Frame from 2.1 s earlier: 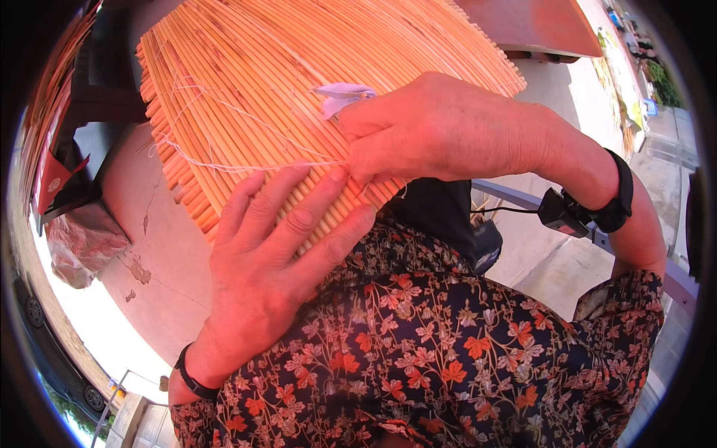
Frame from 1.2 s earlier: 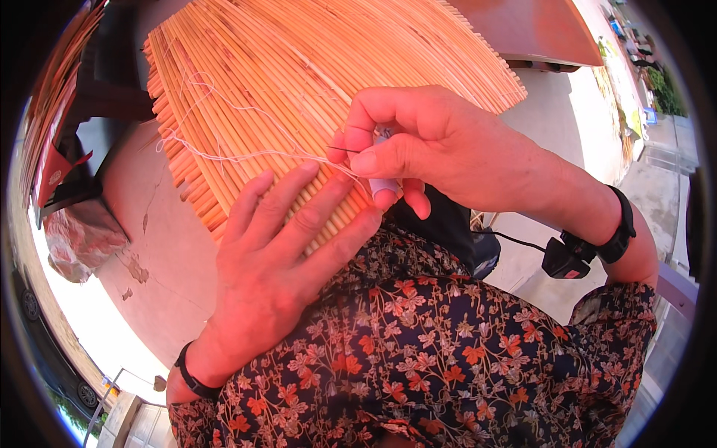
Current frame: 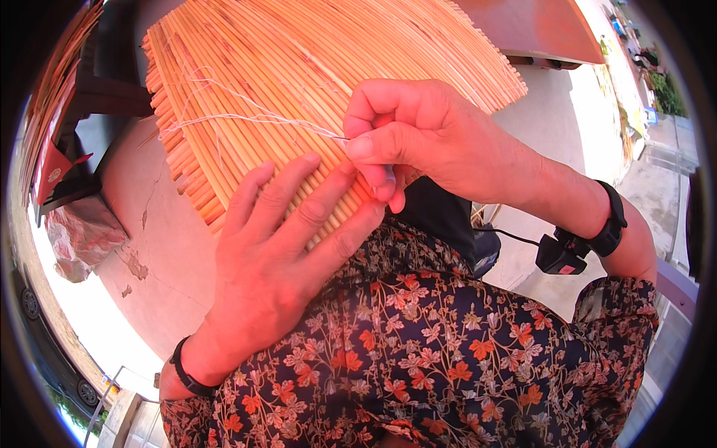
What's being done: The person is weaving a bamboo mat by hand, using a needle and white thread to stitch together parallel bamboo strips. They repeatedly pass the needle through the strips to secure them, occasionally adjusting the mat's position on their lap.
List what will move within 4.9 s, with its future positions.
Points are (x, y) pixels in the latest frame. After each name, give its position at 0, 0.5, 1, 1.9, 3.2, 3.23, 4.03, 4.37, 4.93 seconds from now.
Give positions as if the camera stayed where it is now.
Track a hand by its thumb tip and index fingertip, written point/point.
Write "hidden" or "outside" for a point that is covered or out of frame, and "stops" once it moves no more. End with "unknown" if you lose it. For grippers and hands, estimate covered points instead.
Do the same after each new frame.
bamboo strip mat: (311, 81) (316, 82) (321, 89) hidden outside outside outside outside outside
needle with white thread: (341, 139) (394, 62) (378, 193) (373, 190) hidden hidden hidden hidden hidden
right hand: (355, 145)/(362, 157) (405, 70)/(391, 68) (406, 189)/(398, 178) (416, 181)/(390, 178) outside outside outside outside outside

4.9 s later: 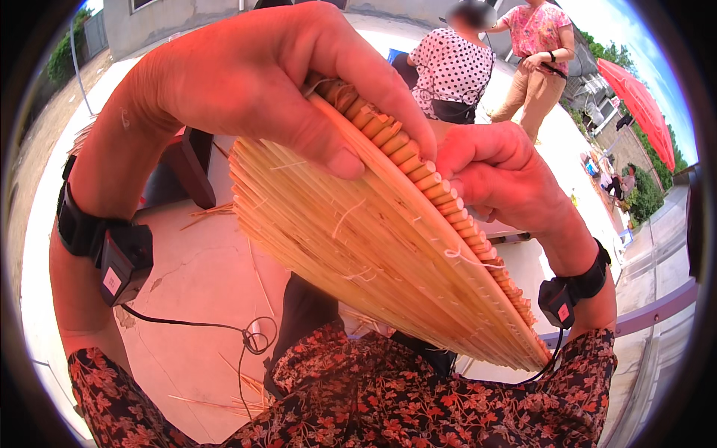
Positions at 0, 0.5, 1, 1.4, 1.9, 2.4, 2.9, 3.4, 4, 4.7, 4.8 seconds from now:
bamboo strip mat: (370, 252) (371, 253) (378, 204) (357, 193) (361, 188) (362, 189) (361, 192) (371, 204) (409, 215) (492, 190) (477, 196)
needle with white thread: hidden hidden hidden hidden hidden hidden (415, 136) (360, 157) hidden hidden hidden
left hand: (340, 186)/(403, 150) (336, 190)/(407, 149) (338, 161)/(393, 130) (326, 153)/(386, 124) (317, 139)/(373, 112) (333, 144)/(378, 117) (326, 144)/(376, 113) (325, 143)/(378, 115) (271, 117)/(308, 74) (430, 214)/(466, 207) (427, 229)/(456, 224)
right hand: (443, 189)/(427, 188) (456, 189)/(429, 185) (444, 163)/(423, 158) (416, 160)/(400, 156) (424, 150)/(403, 144) (412, 146)/(404, 145) (413, 136)/(401, 128) (409, 141)/(374, 108) (466, 197)/(459, 166) (493, 209)/(497, 201) (488, 222)/(490, 215)

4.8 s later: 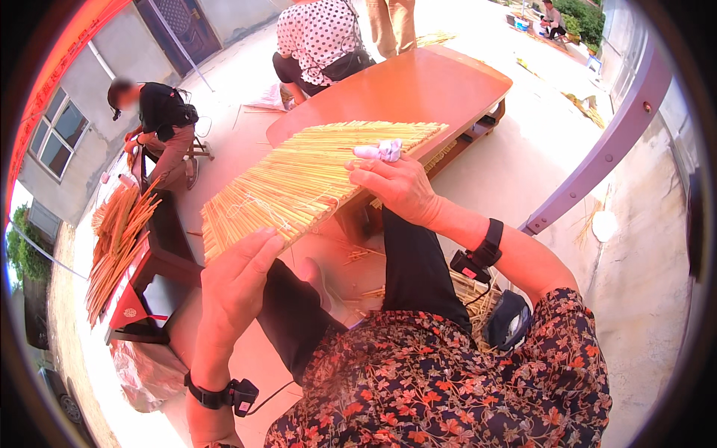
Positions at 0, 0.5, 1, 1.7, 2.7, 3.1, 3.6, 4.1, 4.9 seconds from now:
bamboo strip mat: (308, 174) (322, 194) (331, 193) (320, 186) (319, 192) (325, 195) (326, 203) (327, 206) (326, 210)
needle with white thread: hidden hidden (352, 254) (393, 207) (405, 211) (409, 213) (388, 232) (363, 254) (354, 248)
left hand: (263, 256)/(277, 236) (327, 267)/(334, 250) (331, 263)/(335, 247) (320, 252)/(320, 235) (322, 257)/(325, 240) (330, 257)/(335, 241) (338, 267)/(344, 250) (342, 269)/(348, 253) (324, 269)/(335, 252)
right hand: (368, 177)/(358, 170) (382, 265)/(381, 252) (349, 254)/(346, 251) (399, 213)/(394, 214) (374, 225)/(371, 229) (412, 215)/(410, 221) (415, 228)/(415, 231) (368, 253)/(366, 255) (358, 248)/(356, 252)

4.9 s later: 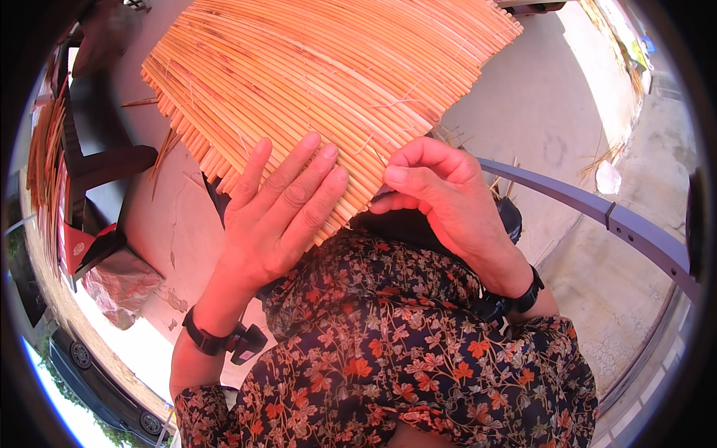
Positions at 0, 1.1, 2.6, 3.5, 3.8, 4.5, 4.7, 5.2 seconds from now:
bamboo strip mat: (316, 67) (312, 78) (321, 52) hidden hidden hidden hidden hidden
left hand: (316, 202)/(339, 169) (319, 230)/(329, 213) (323, 208)/(360, 169) unknown

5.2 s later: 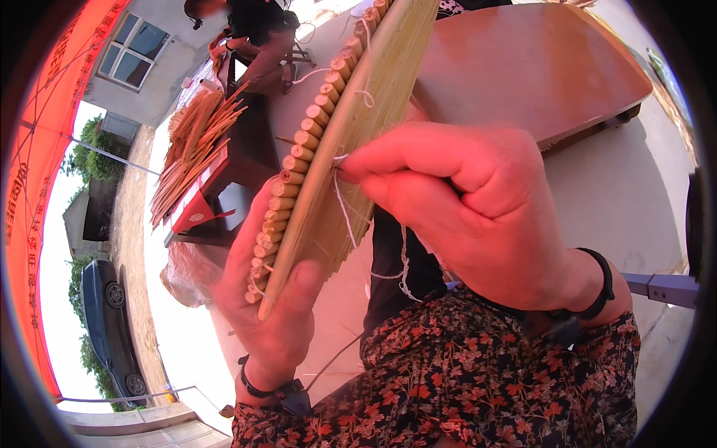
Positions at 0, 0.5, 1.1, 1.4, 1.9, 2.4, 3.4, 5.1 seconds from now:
bamboo strip mat: (353, 123) (440, 188) (439, 204) (439, 208) (440, 204) (435, 203) (420, 190) (412, 193)
needle with white thread: (337, 167) hidden hidden hidden hidden hidden hidden (471, 243)
left hand: (310, 267)/(258, 188) (424, 306)/(429, 282) (426, 330)/(436, 307) (424, 338)/(437, 315) (425, 335)/(438, 312) (428, 326)/(442, 304) (436, 299)/(451, 273) (420, 303)/(449, 282)
right hand: (386, 182)/(357, 174) (466, 273)/(455, 271) (465, 284)/(457, 285) (467, 287)/(460, 287) (468, 284)/(462, 285) (470, 277)/(465, 281) (479, 245)/(454, 216) (463, 247)/(477, 244)

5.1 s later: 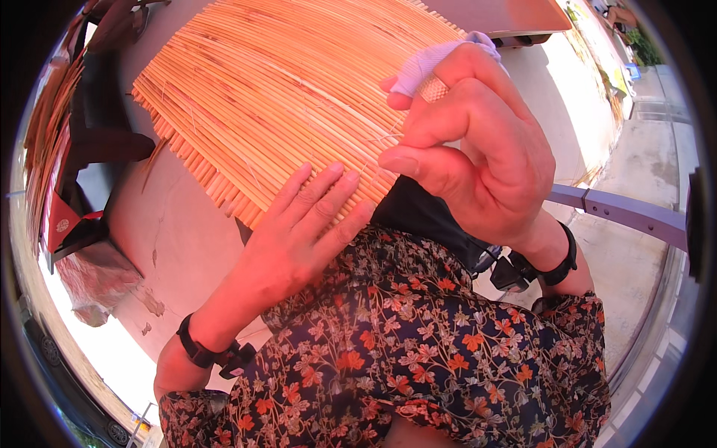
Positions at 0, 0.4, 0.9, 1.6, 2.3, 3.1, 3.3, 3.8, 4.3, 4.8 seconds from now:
bamboo strip mat: (297, 90) (299, 94) (316, 91) (310, 91) (307, 90) (313, 99) (309, 94) stops
needle with white thread: (397, 142) hidden hidden (384, 143) (360, 159) (336, 70) (393, 22) (379, 178) (374, 184) (379, 200)
right hand: (383, 150)/(407, 144) (269, 54)/(286, 64) unknown

